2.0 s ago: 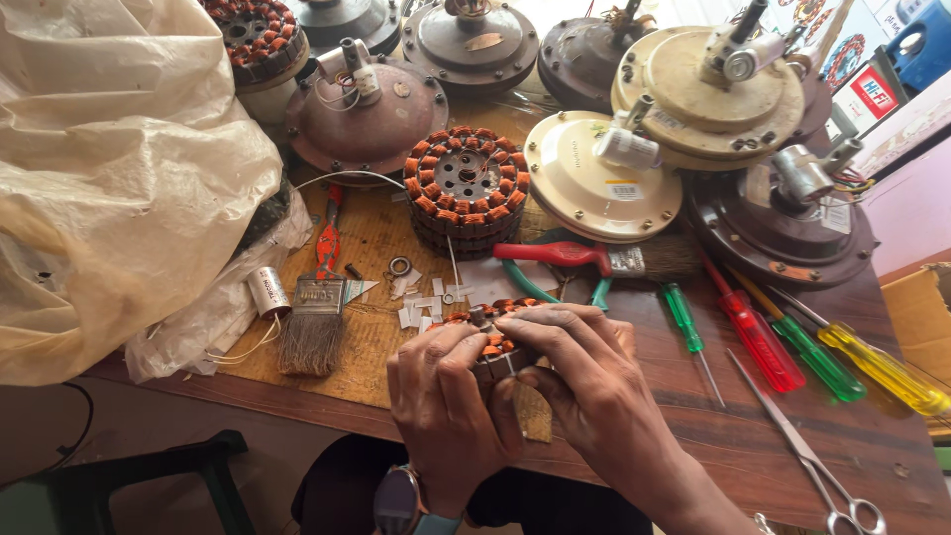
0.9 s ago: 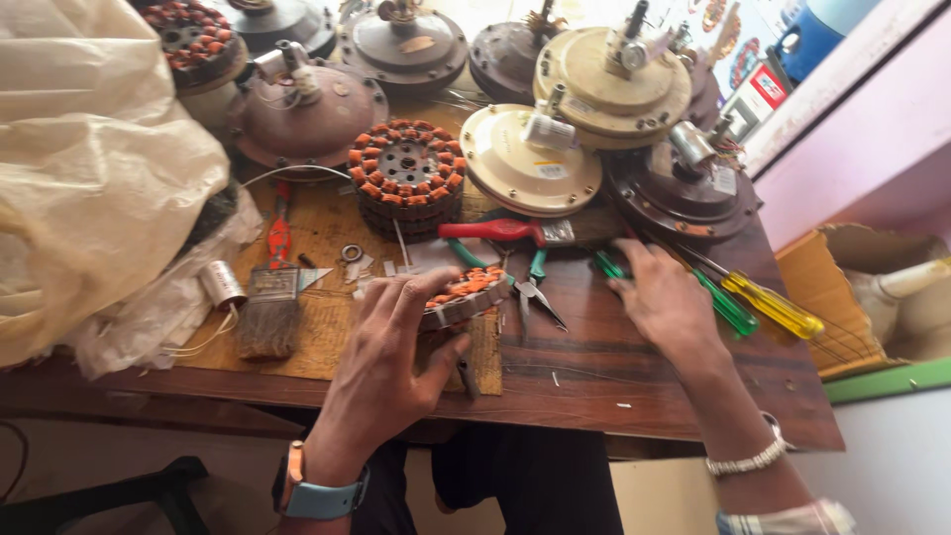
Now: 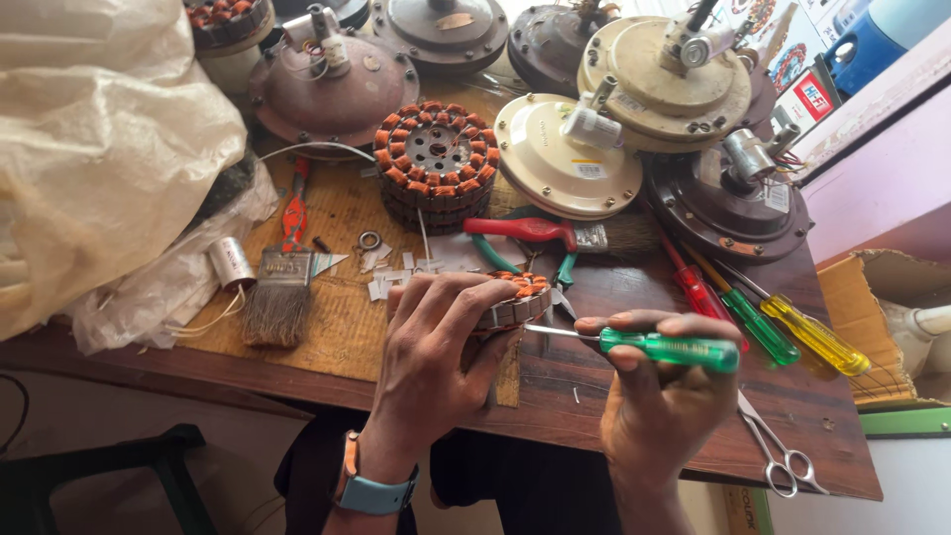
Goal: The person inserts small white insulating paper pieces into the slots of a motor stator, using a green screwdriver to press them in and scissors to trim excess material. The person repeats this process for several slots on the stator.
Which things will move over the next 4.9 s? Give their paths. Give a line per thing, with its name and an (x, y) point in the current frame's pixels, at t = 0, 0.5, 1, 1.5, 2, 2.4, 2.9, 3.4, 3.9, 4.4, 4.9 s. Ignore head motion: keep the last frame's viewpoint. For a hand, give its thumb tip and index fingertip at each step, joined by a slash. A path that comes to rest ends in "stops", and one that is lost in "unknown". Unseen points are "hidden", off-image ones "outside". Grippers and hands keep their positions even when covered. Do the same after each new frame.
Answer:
copper-wound motor stator with metal shaft: (505, 303) (500, 311) (498, 312) (495, 311) (485, 312) (489, 307) (492, 309) (488, 309) stops
small green-handled screwdriver: (639, 345) (613, 366) (598, 395) (608, 393) (590, 390) (625, 342) (619, 351) (610, 368) (593, 367) (603, 348) (603, 363)
left hand: (515, 337)/(510, 284) (515, 347)/(508, 291) (505, 344)/(506, 288) (497, 347)/(508, 289) (486, 355)/(491, 289) (508, 337)/(494, 283) (504, 350)/(490, 287) (503, 339)/(494, 289) stops
right hand: (619, 350)/(668, 329) (582, 368)/(649, 333) (545, 367)/(559, 349) (557, 369)/(572, 353) (538, 371)/(551, 354) (606, 338)/(606, 315) (585, 347)/(591, 327) (567, 362)/(575, 344) (544, 358)/(550, 339) (560, 346)/(567, 329) (558, 358)/(565, 339)

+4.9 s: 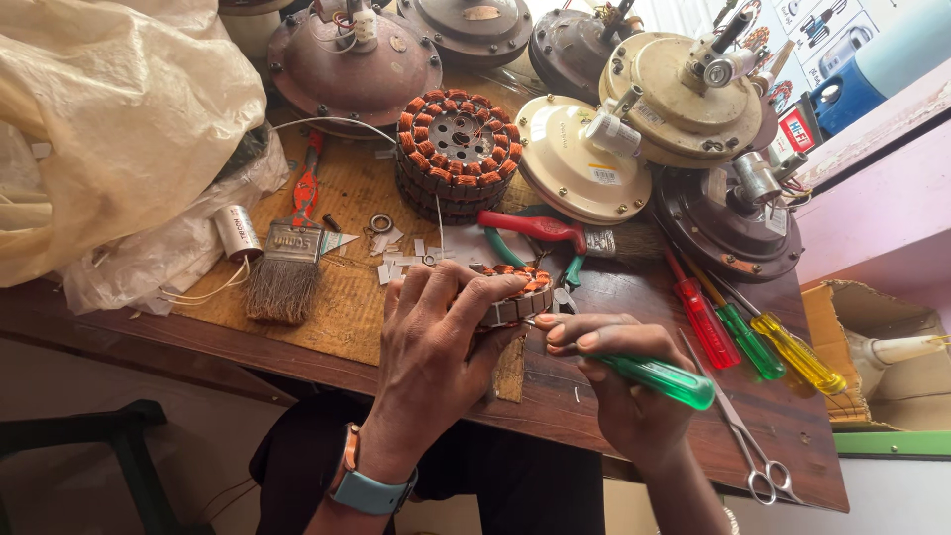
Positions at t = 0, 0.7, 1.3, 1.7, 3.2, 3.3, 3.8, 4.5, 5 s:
copper-wound motor stator with metal shaft: (505, 299) (511, 303) (496, 297) (495, 295) (507, 299) (507, 301) (500, 301) (520, 299) (469, 266)
small green-handled screwdriver: (627, 366) (654, 314) (645, 319) (637, 323) (630, 333) (630, 355) (592, 359) (667, 333) (651, 297)
left hand: (521, 332)/(520, 278) (517, 341)/(518, 283) (502, 334)/(513, 270) (502, 334)/(515, 271) (484, 329)/(503, 283) (482, 338)/(497, 286) (507, 333)/(503, 284) (525, 353)/(542, 276) (448, 234)/(425, 173)
right hand: (582, 358)/(589, 339) (631, 321)/(629, 294) (582, 321)/(592, 286) (567, 317)/(577, 282) (612, 338)/(612, 309) (603, 352)/(614, 328) (548, 360)/(562, 329) (650, 362)/(662, 335) (668, 341)/(654, 332)

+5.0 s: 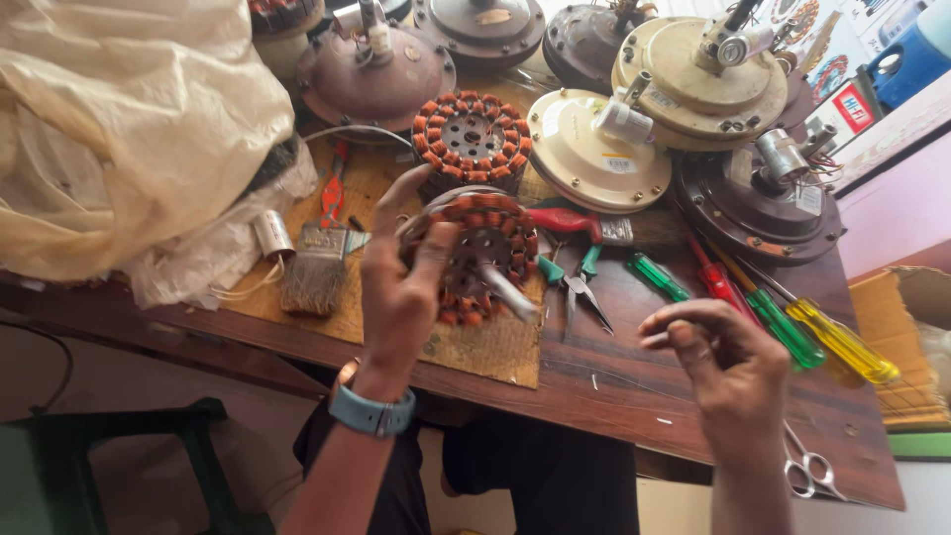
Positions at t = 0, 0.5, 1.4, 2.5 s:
copper-wound motor stator with metal shaft: (473, 256) (534, 285) (582, 343) (689, 392)
left hand: (451, 226)/(429, 171) (455, 254)/(488, 238) (512, 305)/(554, 289) (692, 397)/(733, 383)
right hand: (675, 325)/(663, 317) (553, 323)/(541, 292) (600, 355)/(595, 343) (708, 343)/(719, 326)

